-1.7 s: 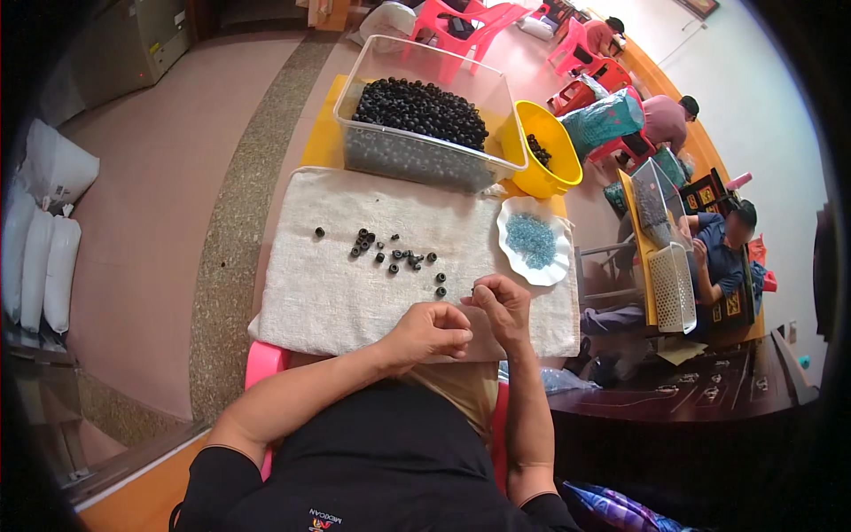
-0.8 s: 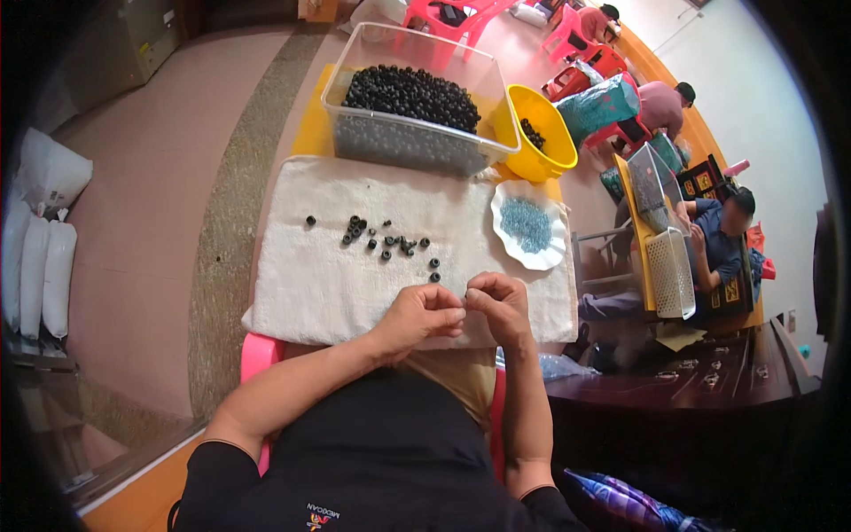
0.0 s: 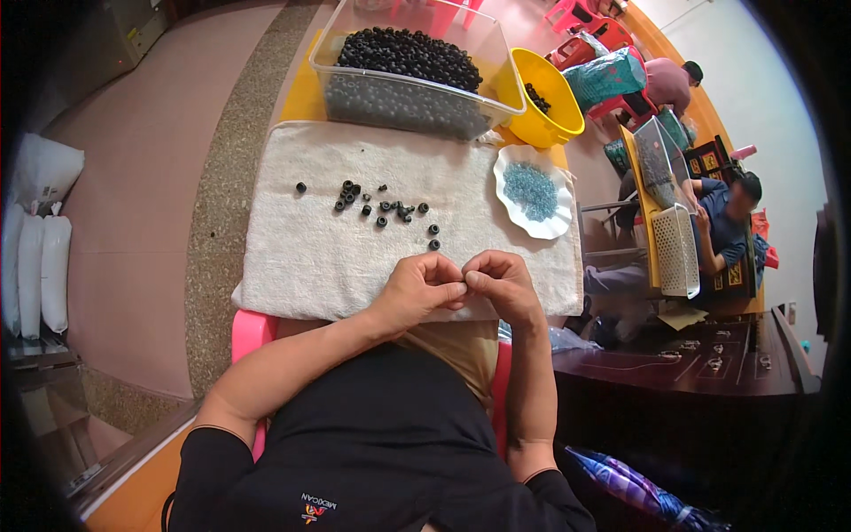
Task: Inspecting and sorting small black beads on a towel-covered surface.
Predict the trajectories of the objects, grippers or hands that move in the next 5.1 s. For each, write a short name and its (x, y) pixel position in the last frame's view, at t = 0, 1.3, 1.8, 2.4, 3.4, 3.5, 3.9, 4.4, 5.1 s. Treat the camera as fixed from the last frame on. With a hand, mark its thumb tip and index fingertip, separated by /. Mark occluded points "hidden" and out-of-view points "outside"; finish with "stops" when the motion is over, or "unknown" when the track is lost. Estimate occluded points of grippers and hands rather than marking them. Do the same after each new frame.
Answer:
black hollow bead: hidden (466, 286) (465, 288) (468, 299) (469, 287) (468, 286) (468, 287) (464, 289) (515, 240)
left hand: (463, 287)/(461, 280) (465, 293)/(459, 285) (465, 299)/(459, 290) (467, 310)/(462, 299) (464, 292)/(456, 287) (464, 291)/(455, 286) (462, 292)/(453, 287) (461, 296)/(452, 289) (462, 283)/(456, 283)
right hand: (469, 276)/(468, 273) (474, 287)/(472, 283) (472, 290)/(473, 283) (473, 302)/(476, 296) (477, 293)/(480, 281) (473, 299)/(482, 280) (465, 300)/(477, 278) (463, 303)/(471, 285) (512, 242)/(517, 230)

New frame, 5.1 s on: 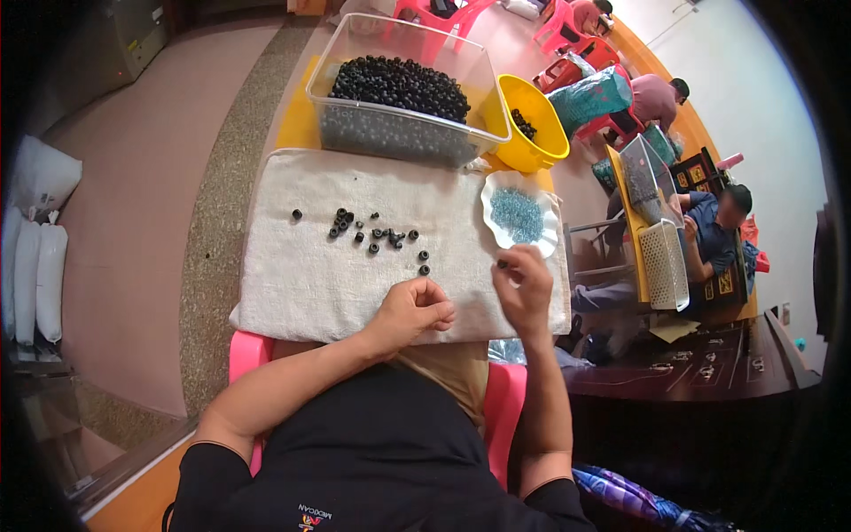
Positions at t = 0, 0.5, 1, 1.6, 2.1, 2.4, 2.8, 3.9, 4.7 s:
black hollow bead: (423, 255) (423, 255) (423, 255) (461, 287) (456, 311) (455, 309) (455, 310) (454, 308) hidden
left hand: (452, 306)/(447, 306) (454, 312)/(449, 312) (459, 325)/(452, 323) (454, 302)/(450, 301) stops
right hand: (500, 266)/(505, 253) (503, 176)/(504, 161) (440, 264)/(425, 251) (460, 295)/(468, 282) (454, 319)/(458, 305) (476, 307)/(479, 287) (521, 249)/(517, 236) (502, 252)/(502, 242) (511, 260)/(512, 257)

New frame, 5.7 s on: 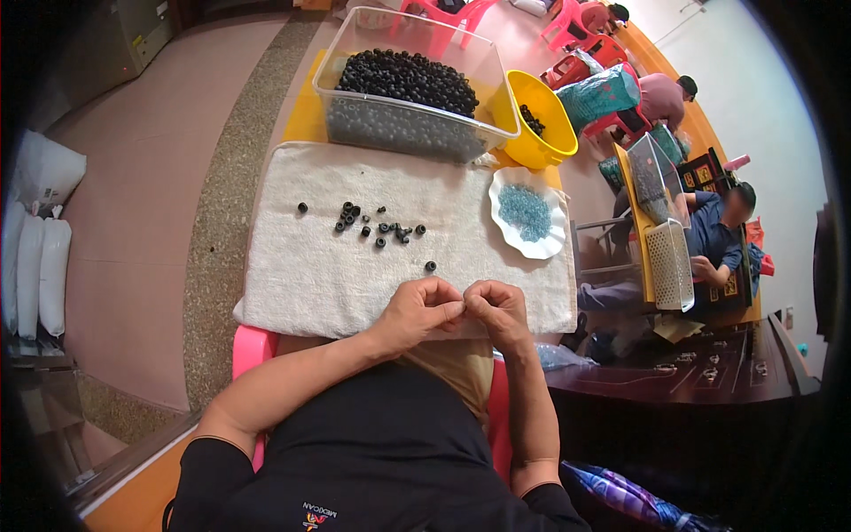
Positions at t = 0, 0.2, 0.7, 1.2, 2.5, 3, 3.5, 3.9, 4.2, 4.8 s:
small black insert: hidden hidden hidden hidden hidden (466, 258) (460, 285) stops
right hand: (468, 297)/(468, 303) (466, 294)/(465, 302) (462, 307)/(458, 302) (468, 274)/(465, 267) (422, 236)/(416, 228) (469, 264)/(469, 256) (467, 285)/(466, 282) (463, 292)/(464, 284) (467, 297)/(466, 289) (466, 298)/(464, 294)

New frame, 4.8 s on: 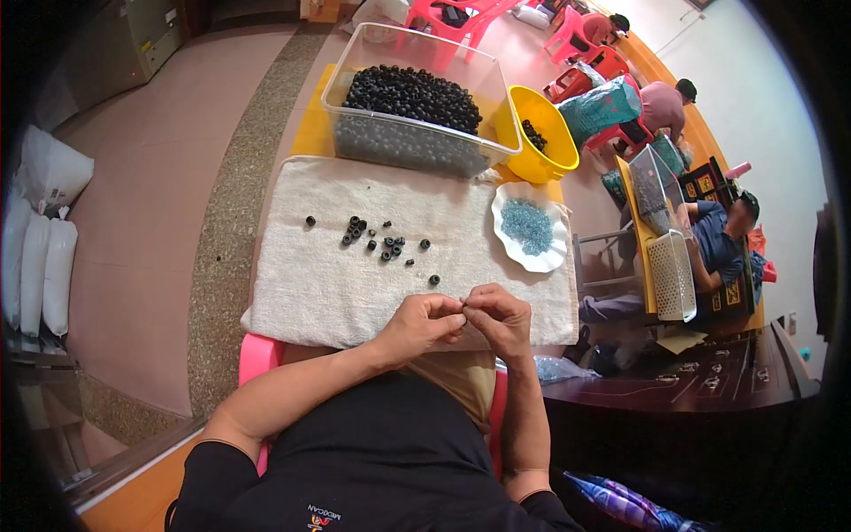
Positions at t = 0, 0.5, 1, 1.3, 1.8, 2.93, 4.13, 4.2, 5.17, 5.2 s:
black hollow bead: (463, 302) (465, 311) (468, 320) hidden hidden hidden (464, 319) (464, 319) (461, 330) (462, 330)
left hand: (461, 319)/(468, 316) (463, 322)/(466, 318) (464, 321)/(464, 319) (464, 323)/(464, 321) (465, 323)/(462, 320) (461, 317)/(457, 314) stops
right hand: (469, 311)/(467, 307) (474, 319)/(472, 315) (474, 320)/(472, 315) (471, 323)/(470, 320) (472, 323)/(472, 321) (463, 329)/(467, 308) (463, 326)/(471, 304) (463, 327)/(471, 304) (459, 334)/(464, 311) (459, 334)/(464, 311)

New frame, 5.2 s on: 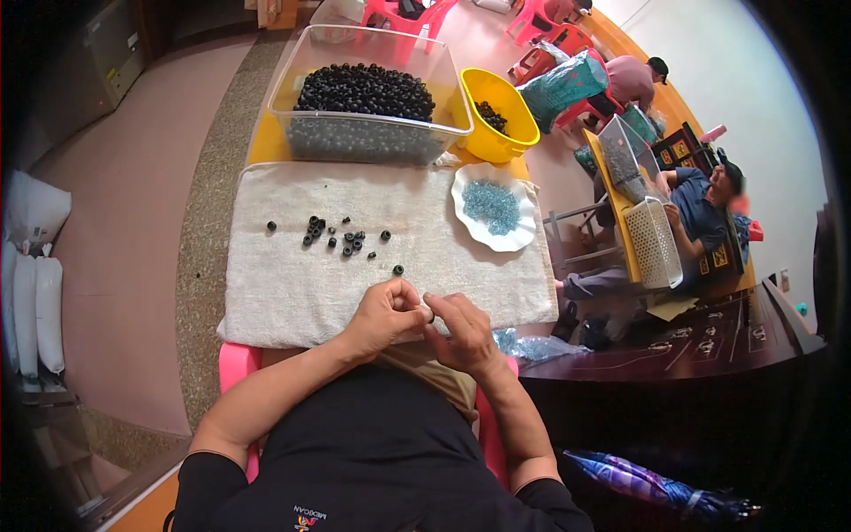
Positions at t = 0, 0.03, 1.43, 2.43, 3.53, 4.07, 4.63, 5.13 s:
black hollow bead: (398, 270) (398, 270) (398, 270) (411, 275) (431, 307) stops
left hand: (429, 313)/(419, 305) (429, 312)/(419, 305) (433, 308)/(428, 308) (441, 330)/(435, 327) (429, 309)/(425, 303) stops
right hand: (430, 322)/(430, 298) (430, 322)/(430, 299) (495, 160)/(497, 149) (415, 283)/(416, 270) (438, 313)/(442, 298) (470, 239)/(479, 220) stops

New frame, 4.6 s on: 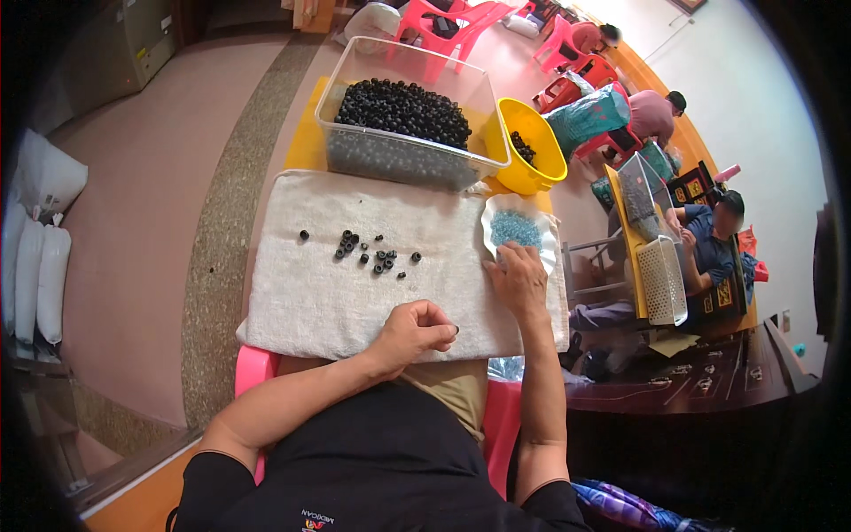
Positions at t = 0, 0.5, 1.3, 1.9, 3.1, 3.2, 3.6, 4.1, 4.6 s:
tiny translucent blue piece: hidden hidden hidden (497, 263) (454, 322) (454, 322) hidden hidden hidden
right hand: (493, 266)/(502, 250) (492, 265)/(501, 249) (494, 269)/(499, 253) (505, 278)/(501, 266) (459, 323)/(458, 324) (458, 325)/(456, 327) (459, 326)/(457, 331) (454, 331)/(451, 323) (449, 289)/(447, 283)

